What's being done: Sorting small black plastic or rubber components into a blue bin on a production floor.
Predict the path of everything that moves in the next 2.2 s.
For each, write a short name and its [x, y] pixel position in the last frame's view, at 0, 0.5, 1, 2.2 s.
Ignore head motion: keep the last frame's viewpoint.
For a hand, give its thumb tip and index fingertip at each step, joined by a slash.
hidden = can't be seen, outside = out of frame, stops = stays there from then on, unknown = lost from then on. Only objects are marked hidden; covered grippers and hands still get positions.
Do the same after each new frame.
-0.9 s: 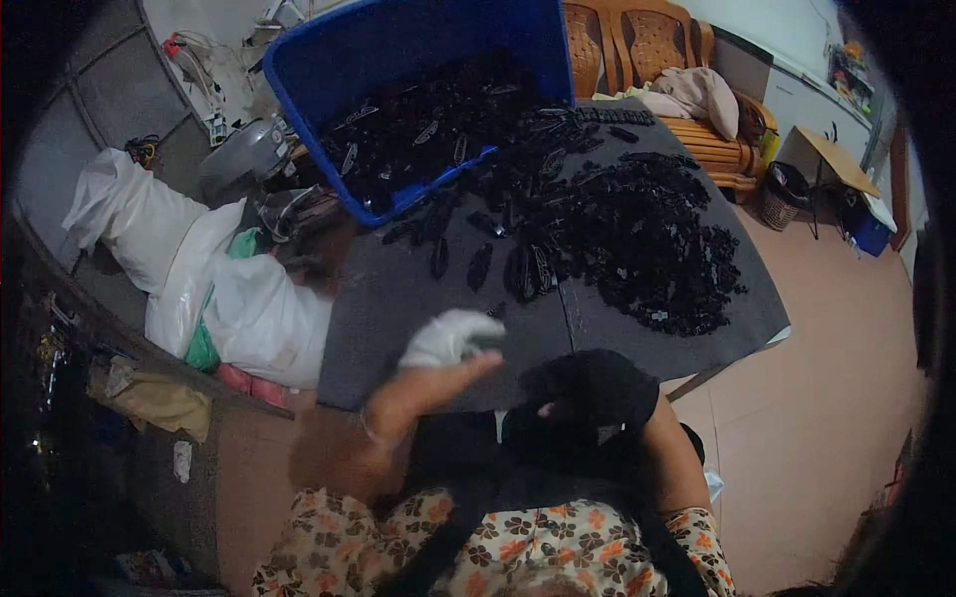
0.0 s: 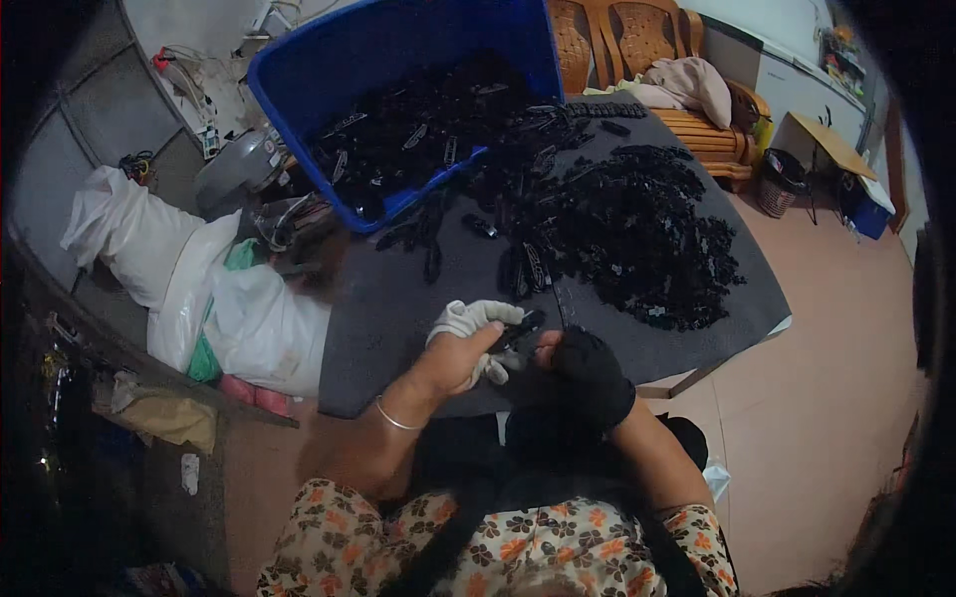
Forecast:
black oblong plastic part: [518, 328] [528, 362] hidden hidden
black oblong plastic part: [506, 270] [506, 270] [506, 270] [524, 344]
left hand: [499, 321]/[516, 314] [516, 361]/[521, 347] [481, 329]/[486, 298] [520, 355]/[531, 328]
right hand: [542, 371]/[540, 357] [536, 376]/[532, 356] [535, 390]/[534, 372] [548, 380]/[545, 358]

